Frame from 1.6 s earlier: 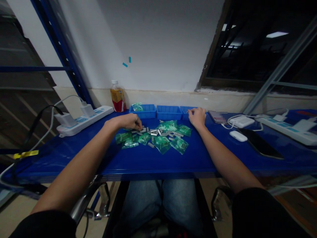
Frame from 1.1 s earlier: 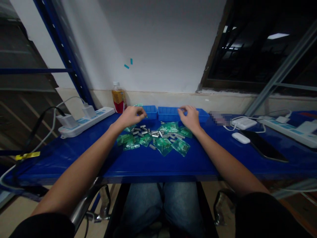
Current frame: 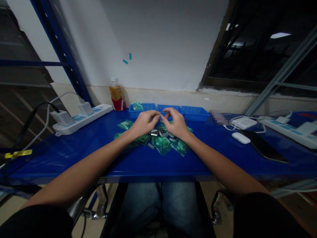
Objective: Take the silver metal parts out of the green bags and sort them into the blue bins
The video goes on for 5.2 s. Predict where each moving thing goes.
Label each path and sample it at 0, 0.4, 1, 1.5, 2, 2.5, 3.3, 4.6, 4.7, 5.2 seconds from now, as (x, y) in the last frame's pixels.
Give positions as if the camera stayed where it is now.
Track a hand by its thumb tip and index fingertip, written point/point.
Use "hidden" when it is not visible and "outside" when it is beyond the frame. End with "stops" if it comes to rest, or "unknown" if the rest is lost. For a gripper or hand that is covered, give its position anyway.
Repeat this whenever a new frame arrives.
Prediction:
small silver metal part: (161, 115) (181, 105) hidden hidden hidden hidden hidden hidden hidden hidden
small silver metal part: hidden hidden hidden hidden (162, 114) (162, 114) (161, 115) (162, 115) (162, 115) (190, 110)
left hand: (161, 117)/(163, 117) (161, 118)/(165, 119) (151, 124)/(156, 123) (144, 124)/(149, 125) (161, 116)/(164, 114) (162, 115)/(161, 115) (160, 116)/(159, 122) (162, 115)/(162, 117) (161, 115)/(163, 118) (161, 123)/(164, 123)
right hand: (162, 117)/(162, 115) (180, 106)/(180, 108) (168, 116)/(169, 116) (161, 127)/(161, 129) (161, 118)/(162, 116) (163, 117)/(162, 117) (163, 117)/(161, 117) (163, 118)/(162, 117) (163, 118)/(161, 117) (187, 110)/(187, 112)

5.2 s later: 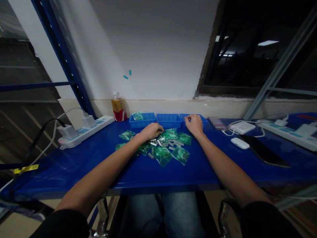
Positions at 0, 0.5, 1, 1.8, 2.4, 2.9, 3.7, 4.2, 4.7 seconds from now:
small silver metal part: hidden (157, 123) (162, 122) (190, 120) hidden hidden hidden hidden hidden
small silver metal part: hidden hidden hidden (155, 132) (160, 126) (160, 123) (167, 117) hidden hidden
left hand: (160, 132)/(164, 132) (157, 124)/(158, 125) (163, 120)/(162, 128) (155, 132)/(155, 131) (159, 124)/(158, 125) (159, 122)/(157, 126) (150, 136)/(154, 137) (156, 126)/(156, 122) (160, 124)/(162, 121)
right hand: (185, 118)/(186, 120) (184, 119)/(185, 120) (162, 125)/(162, 125) (187, 120)/(187, 121) (161, 129)/(161, 126) (161, 127)/(161, 123) (168, 118)/(169, 119) (160, 121)/(159, 118) (162, 126)/(162, 128)

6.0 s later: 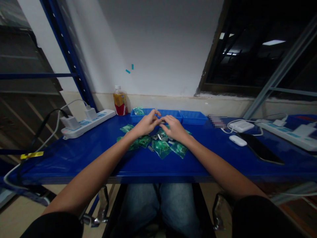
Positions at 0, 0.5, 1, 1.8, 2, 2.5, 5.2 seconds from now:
small silver metal part: (160, 121) (162, 120) (162, 121) (163, 120) (163, 121) (168, 113) hidden
left hand: (161, 121)/(161, 117) (161, 122)/(163, 120) (162, 124)/(163, 120) (161, 121)/(161, 122) (161, 120)/(161, 123) (148, 135)/(151, 135) (185, 229)/(185, 218)
right hand: (160, 125)/(159, 123) (162, 123)/(164, 121) (164, 121)/(164, 125) (163, 123)/(162, 121) (163, 124)/(162, 121) (168, 113)/(170, 115) (171, 118)/(171, 122)

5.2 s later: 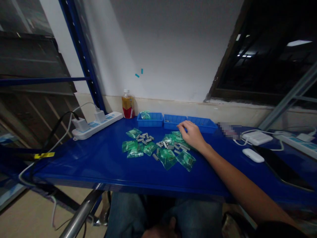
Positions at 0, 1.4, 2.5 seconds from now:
left hand: outside (155, 125)/(153, 129) (149, 130)/(149, 129)
right hand: (178, 126)/(178, 130) (182, 124)/(182, 125) (199, 124)/(198, 124)

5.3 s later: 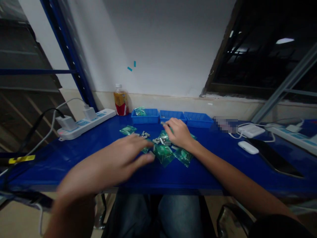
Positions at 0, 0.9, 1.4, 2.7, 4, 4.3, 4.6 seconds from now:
small silver metal part: (162, 123) (170, 119) (167, 119) (161, 121) (162, 111) hidden hidden
right hand: (164, 125)/(165, 127) (171, 121)/(171, 125) (169, 120)/(170, 127) (160, 126)/(160, 123) (164, 116)/(164, 114) stops

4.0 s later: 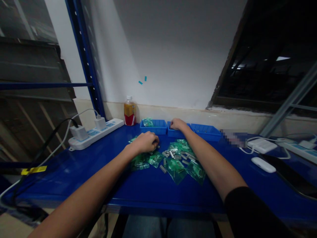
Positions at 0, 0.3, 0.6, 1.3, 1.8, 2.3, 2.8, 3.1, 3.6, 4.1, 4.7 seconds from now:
small silver metal part: hidden hidden hidden hidden hidden (171, 137) (172, 139) (173, 139) (172, 137) (173, 137) (179, 128)
left hand: (157, 144)/(158, 145) (158, 148)/(159, 147) (159, 148)/(159, 147) (160, 140)/(164, 139) (163, 139)/(165, 139) (172, 138)/(170, 138) (173, 141)/(172, 140) (174, 141)/(174, 140) (171, 136)/(169, 145) (172, 138)/(171, 139) (152, 142)/(154, 142)
right hand: (172, 129)/(171, 127) (171, 129)/(171, 127) (171, 127)/(170, 126) (172, 129)/(172, 129) (171, 126)/(169, 127) (172, 142)/(170, 141) (176, 137)/(173, 138) (177, 138)/(173, 138) (174, 141)/(171, 139) (173, 141)/(171, 138) (181, 129)/(181, 129)

